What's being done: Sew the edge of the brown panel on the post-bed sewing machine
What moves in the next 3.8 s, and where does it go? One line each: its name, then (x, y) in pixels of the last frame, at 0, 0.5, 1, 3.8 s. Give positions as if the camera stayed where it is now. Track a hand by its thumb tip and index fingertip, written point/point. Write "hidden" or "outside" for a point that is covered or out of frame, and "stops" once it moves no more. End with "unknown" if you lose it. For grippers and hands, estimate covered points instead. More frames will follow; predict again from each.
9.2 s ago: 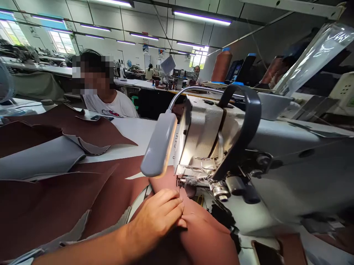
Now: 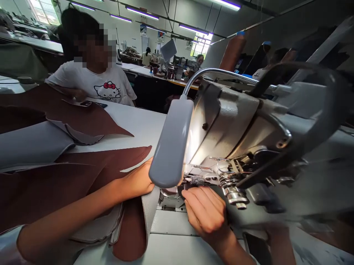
brown leather panel: (136, 217) (133, 216) (134, 216) (140, 206)
left hand: (162, 175)/(176, 183) (158, 178)/(176, 190) (164, 180)/(173, 189) (170, 166)/(167, 175)
right hand: (190, 198)/(183, 194) (189, 196)/(183, 207) (197, 211)/(192, 205) (185, 199)/(179, 196)

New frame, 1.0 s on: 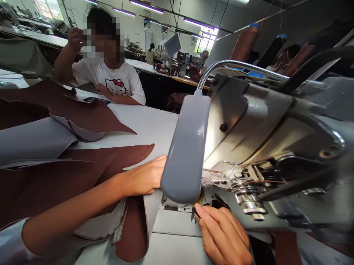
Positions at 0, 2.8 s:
brown leather panel: (137, 217) (143, 206)
left hand: (169, 181)/(178, 190) (174, 166)/(171, 175)
right hand: (203, 214)/(199, 209) (191, 201)/(184, 198)

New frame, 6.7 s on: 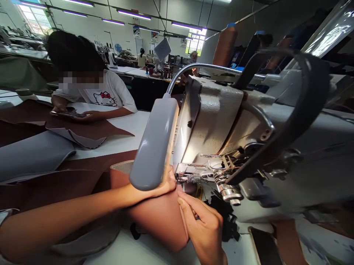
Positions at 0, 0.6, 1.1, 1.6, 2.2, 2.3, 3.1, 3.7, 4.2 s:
brown leather panel: (158, 213) (163, 211) (166, 206) (169, 217) (168, 195) (168, 191) (181, 196) (179, 195) (181, 193)
right hand: (185, 200)/(178, 194) (188, 195)/(180, 197) (187, 193)/(181, 190) (191, 202)/(188, 204) (195, 223)/(178, 206) (194, 220)/(179, 204) (205, 207)/(195, 203) (206, 204)/(196, 203) (205, 200)/(198, 200)

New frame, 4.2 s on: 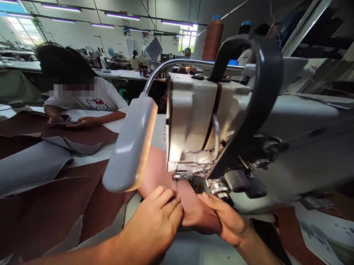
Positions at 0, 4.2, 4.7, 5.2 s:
brown leather panel: (177, 191) (167, 172) stops
left hand: (184, 213)/(185, 211) (162, 198)/(172, 193) (165, 204)/(173, 196) (169, 207)/(178, 193)

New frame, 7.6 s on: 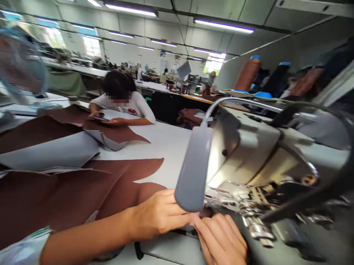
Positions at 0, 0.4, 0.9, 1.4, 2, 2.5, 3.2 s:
brown leather panel: (192, 219) (196, 209) (195, 205) (193, 200) (191, 195) (192, 197) hidden
left hand: (190, 225)/(194, 220) (189, 214)/(196, 216) (192, 201)/(194, 206) (186, 196)/(193, 201) (184, 194)/(195, 201) (181, 194)/(195, 202) (186, 193)/(195, 200)
right hand: (201, 225)/(196, 221) (203, 220)/(196, 213) (201, 217)/(194, 208) (207, 239)/(198, 230) (208, 248)/(198, 249) (206, 250)/(199, 252) (206, 251)/(199, 252)

